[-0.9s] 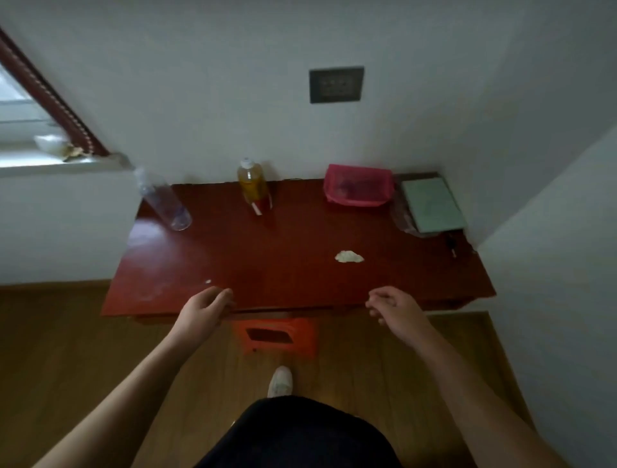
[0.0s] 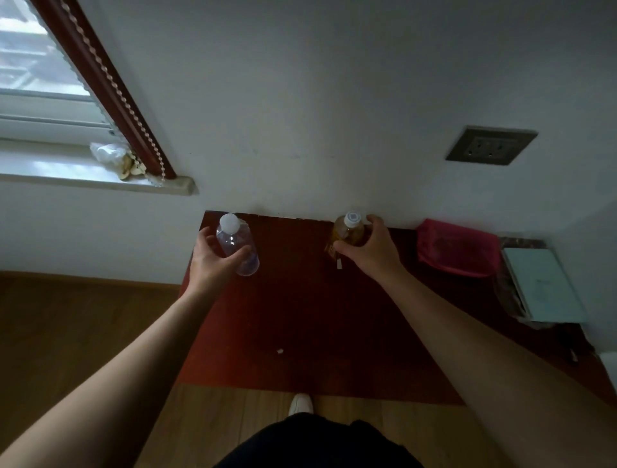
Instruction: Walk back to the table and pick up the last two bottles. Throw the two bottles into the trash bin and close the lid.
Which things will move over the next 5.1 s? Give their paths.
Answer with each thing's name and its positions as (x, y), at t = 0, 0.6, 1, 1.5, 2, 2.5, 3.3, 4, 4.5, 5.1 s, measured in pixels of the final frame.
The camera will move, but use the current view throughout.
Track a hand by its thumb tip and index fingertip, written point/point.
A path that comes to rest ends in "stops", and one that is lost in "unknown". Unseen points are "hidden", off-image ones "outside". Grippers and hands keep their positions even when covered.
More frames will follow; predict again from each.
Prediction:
clear plastic bottle with white cap: (237, 245) (229, 260) (151, 444) outside outside outside outside outside hidden hidden
amber tea bottle with white cap: (346, 237) (340, 249) (299, 365) outside outside outside outside outside hidden hidden
left hand: (251, 249)/(214, 231) (247, 264)/(225, 250) (173, 415)/(143, 414) outside outside outside outside outside unknown
right hand: (333, 245)/(366, 218) (332, 257)/(346, 234) (298, 367)/(294, 327) outside outside outside outside outside outside unknown

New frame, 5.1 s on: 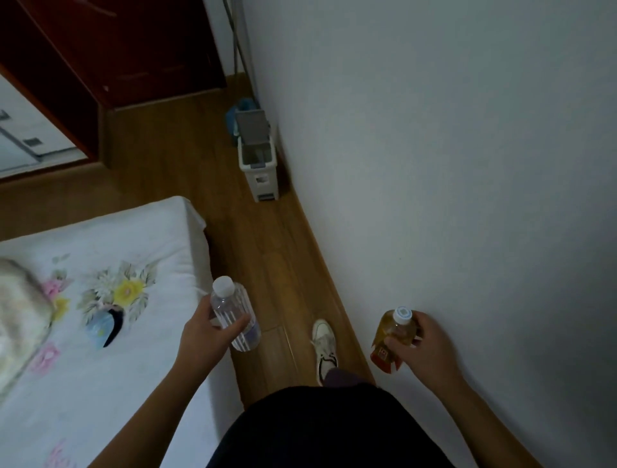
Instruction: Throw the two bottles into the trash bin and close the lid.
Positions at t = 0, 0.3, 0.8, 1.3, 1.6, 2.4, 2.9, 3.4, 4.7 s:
clear plastic bottle with white cap: (236, 314) (194, 281) (137, 222) (152, 123) (157, 100) (235, 132) (248, 140) (248, 140) hidden
amber tea bottle with white cap: (392, 339) (319, 221) (239, 135) (249, 109) (243, 88) (253, 120) (250, 115) (250, 115) hidden
gray trash bin lid: (253, 126) (253, 126) (253, 126) (253, 126) (253, 126) (253, 126) (253, 126) (253, 126) (262, 158)
left hand: (247, 317)/(226, 296) (208, 270)/(182, 268) (145, 211)/(126, 213) (156, 112)/(143, 111) (162, 91)/(151, 85) (237, 128)/(234, 120) (247, 138)/(243, 132) (216, 144)/(216, 148) (210, 156)/(210, 166)
right hand: (387, 345)/(397, 318) (315, 230)/(322, 208) (233, 138)/(247, 130) (251, 121)/(260, 110) (244, 97)/(255, 93) (252, 131)/(263, 126) (258, 138)/(268, 136) (256, 140)/(258, 143) (252, 169)/(256, 160)

